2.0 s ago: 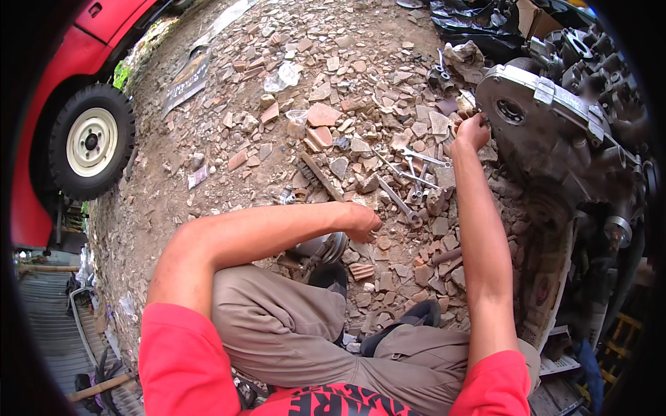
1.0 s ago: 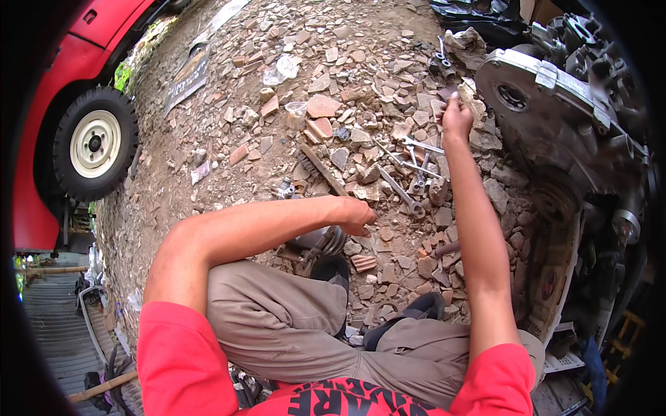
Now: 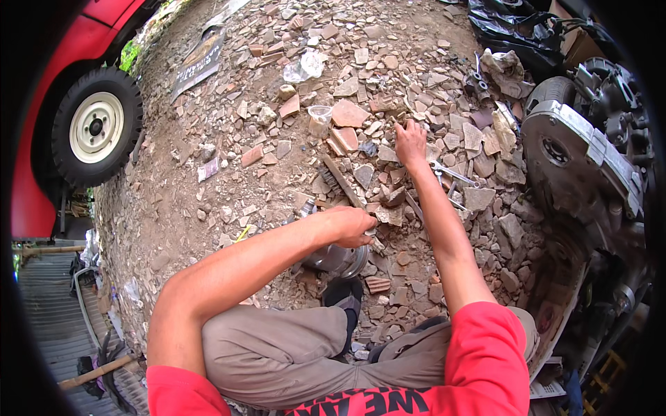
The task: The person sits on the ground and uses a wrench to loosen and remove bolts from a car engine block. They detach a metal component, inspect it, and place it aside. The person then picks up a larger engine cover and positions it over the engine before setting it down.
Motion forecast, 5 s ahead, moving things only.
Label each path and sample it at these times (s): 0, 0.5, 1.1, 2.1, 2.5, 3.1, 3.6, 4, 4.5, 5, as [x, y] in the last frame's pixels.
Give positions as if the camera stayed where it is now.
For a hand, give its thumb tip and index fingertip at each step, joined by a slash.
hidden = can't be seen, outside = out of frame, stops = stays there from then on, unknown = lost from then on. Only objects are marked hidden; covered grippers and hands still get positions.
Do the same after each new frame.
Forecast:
small dark bolt: hidden hidden [447, 164] [520, 142] [518, 139] stops
left hand: [369, 243]/[365, 228] [362, 241]/[359, 226] [359, 244]/[359, 227] stops
right hand: [400, 135]/[397, 128] [394, 129]/[396, 125] [444, 171]/[447, 164] [514, 141]/[515, 148] [513, 124]/[502, 134] [512, 123]/[501, 135] [508, 123]/[500, 137] [514, 123]/[500, 136] [510, 125]/[499, 139] [512, 125]/[501, 133]

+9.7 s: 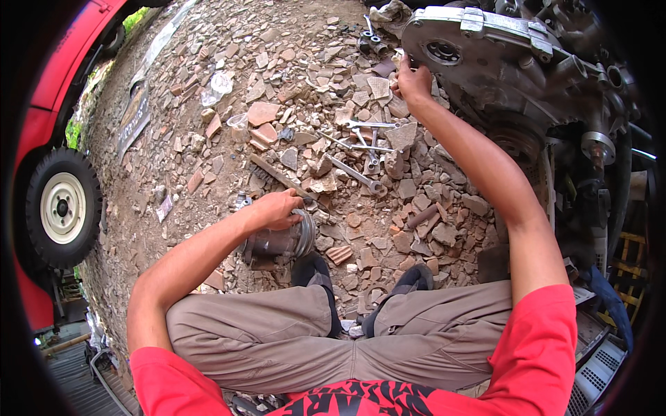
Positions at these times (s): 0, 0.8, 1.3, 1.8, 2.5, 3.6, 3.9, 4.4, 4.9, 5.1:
small dark bolt: [412, 62] [402, 60] [396, 58] [400, 60] [398, 59] [398, 54] [398, 57] [400, 60] [402, 60] [406, 58]
left hand: [301, 220]/[300, 206] [284, 174]/[280, 157] [294, 161]/[283, 128] [302, 169]/[295, 130] [286, 161]/[270, 132] [285, 159]/[269, 132] [280, 159]/[271, 131] [286, 161]/[273, 133] [285, 166]/[275, 133] [288, 164]/[281, 130]
right hand: [405, 55]/[401, 69] [418, 59]/[394, 56] [413, 62]/[394, 58] [402, 59]/[398, 59] [409, 60]/[396, 58] [415, 59]/[396, 59] [411, 59]/[396, 59] [412, 61]/[394, 60] [414, 59]/[398, 59] [412, 59]/[401, 58]

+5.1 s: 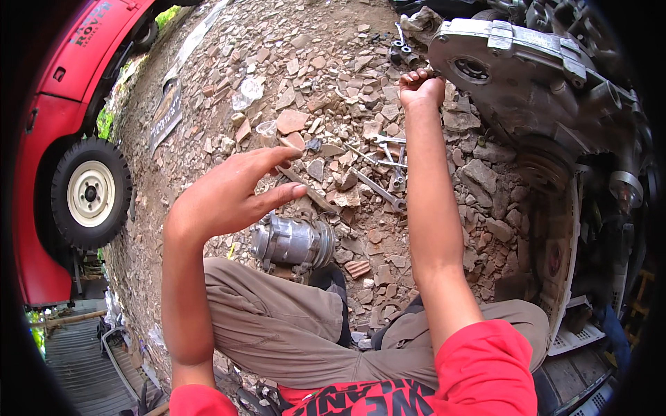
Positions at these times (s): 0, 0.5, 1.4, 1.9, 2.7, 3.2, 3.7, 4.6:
small shiny silver wrench: [392, 139] [392, 139] [392, 139] [392, 139] [388, 142] [393, 124] [452, 102] [383, 147]
left hand: [300, 191]/[296, 153] [299, 178]/[295, 142] [298, 175]/[294, 145] [296, 178]/[293, 147] [302, 189]/[302, 154] [317, 177]/[313, 139] [323, 236]/[331, 173] [290, 181]/[294, 147]
right hand: [440, 73]/[428, 73] [437, 72]/[428, 71] [442, 75]/[430, 72] [445, 79]/[425, 73] [401, 149]/[401, 141] [418, 128]/[415, 123] [472, 107]/[472, 103] [392, 158]/[390, 154]

